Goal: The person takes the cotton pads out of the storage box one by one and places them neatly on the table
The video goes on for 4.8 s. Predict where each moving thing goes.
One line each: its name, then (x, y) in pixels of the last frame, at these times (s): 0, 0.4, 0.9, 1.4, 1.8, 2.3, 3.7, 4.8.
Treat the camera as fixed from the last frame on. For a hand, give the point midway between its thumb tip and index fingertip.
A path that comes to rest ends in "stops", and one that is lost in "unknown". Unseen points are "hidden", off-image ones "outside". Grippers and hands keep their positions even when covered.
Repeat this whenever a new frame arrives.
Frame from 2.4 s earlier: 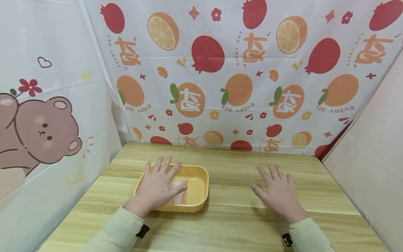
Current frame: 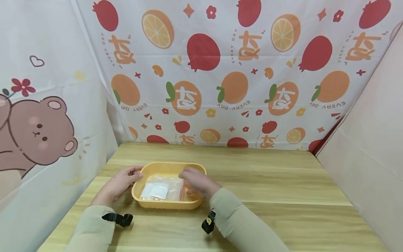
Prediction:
clear zip bag with white cotton pad: (163, 190) (163, 190) (163, 190) (163, 186) (159, 187) (164, 189) (180, 175) (229, 188)
right hand: (170, 173) (169, 174) (170, 173) (169, 186) (170, 193) (170, 195) (161, 168) (207, 173)

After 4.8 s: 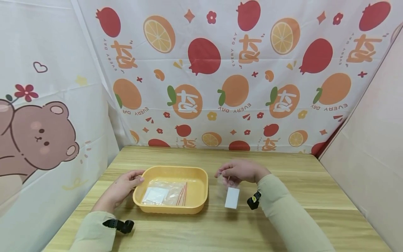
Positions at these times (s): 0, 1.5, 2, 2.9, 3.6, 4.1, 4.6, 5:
clear zip bag with white cotton pad: (229, 191) (220, 194) stops
right hand: (208, 177) (203, 179) (202, 172) (183, 173) (166, 184) (166, 182) (160, 188) (156, 196)

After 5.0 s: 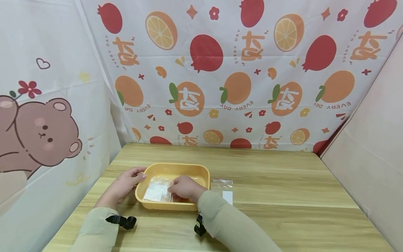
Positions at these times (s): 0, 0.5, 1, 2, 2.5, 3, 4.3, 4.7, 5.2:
clear zip bag with white cotton pad: (161, 190) (163, 191) (179, 186) (214, 173) (234, 178) (246, 192) (244, 193) stops
right hand: (158, 194) (160, 188) (168, 176) (200, 162) (221, 167) (231, 183) (230, 179) (228, 174) (214, 168)

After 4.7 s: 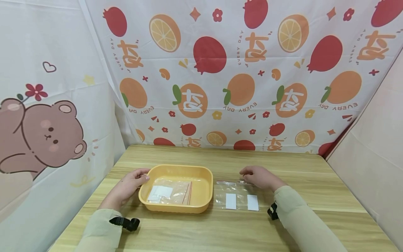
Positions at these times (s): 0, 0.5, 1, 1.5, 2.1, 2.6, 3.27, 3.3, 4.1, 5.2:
clear zip bag with white cotton pad: (171, 192) (171, 192) (171, 192) (171, 192) (171, 192) (171, 192) (165, 191) (165, 191) (163, 191) (212, 178)
right hand: (232, 176) (217, 170) (202, 168) (181, 175) (175, 177) (173, 178) (169, 180) (168, 181) (162, 191) (200, 169)

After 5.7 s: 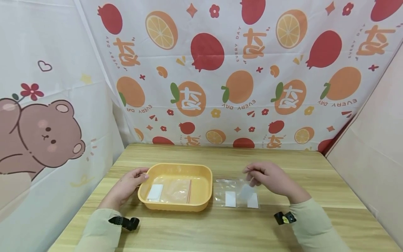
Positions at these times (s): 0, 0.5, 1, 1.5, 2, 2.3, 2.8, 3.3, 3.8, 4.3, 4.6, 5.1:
clear zip bag with white cotton pad: (249, 184) (271, 198) stops
right hand: (236, 175) (254, 185) (254, 186) (252, 182) (252, 182) (251, 182) (238, 178) (213, 179) (190, 179) (174, 177) stops

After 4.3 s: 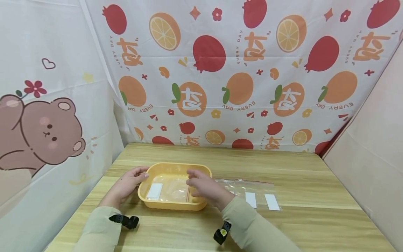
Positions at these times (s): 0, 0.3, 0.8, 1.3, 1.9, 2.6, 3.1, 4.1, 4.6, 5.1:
clear zip bag with white cotton pad: (169, 190) (169, 190) (169, 190) (169, 190) (167, 190) (166, 189) (165, 184) (223, 168) (264, 177) (300, 204)
right hand: (175, 176) (174, 177) (173, 177) (172, 179) (170, 191) (164, 184) (164, 176) (218, 157) (257, 164) (288, 189)

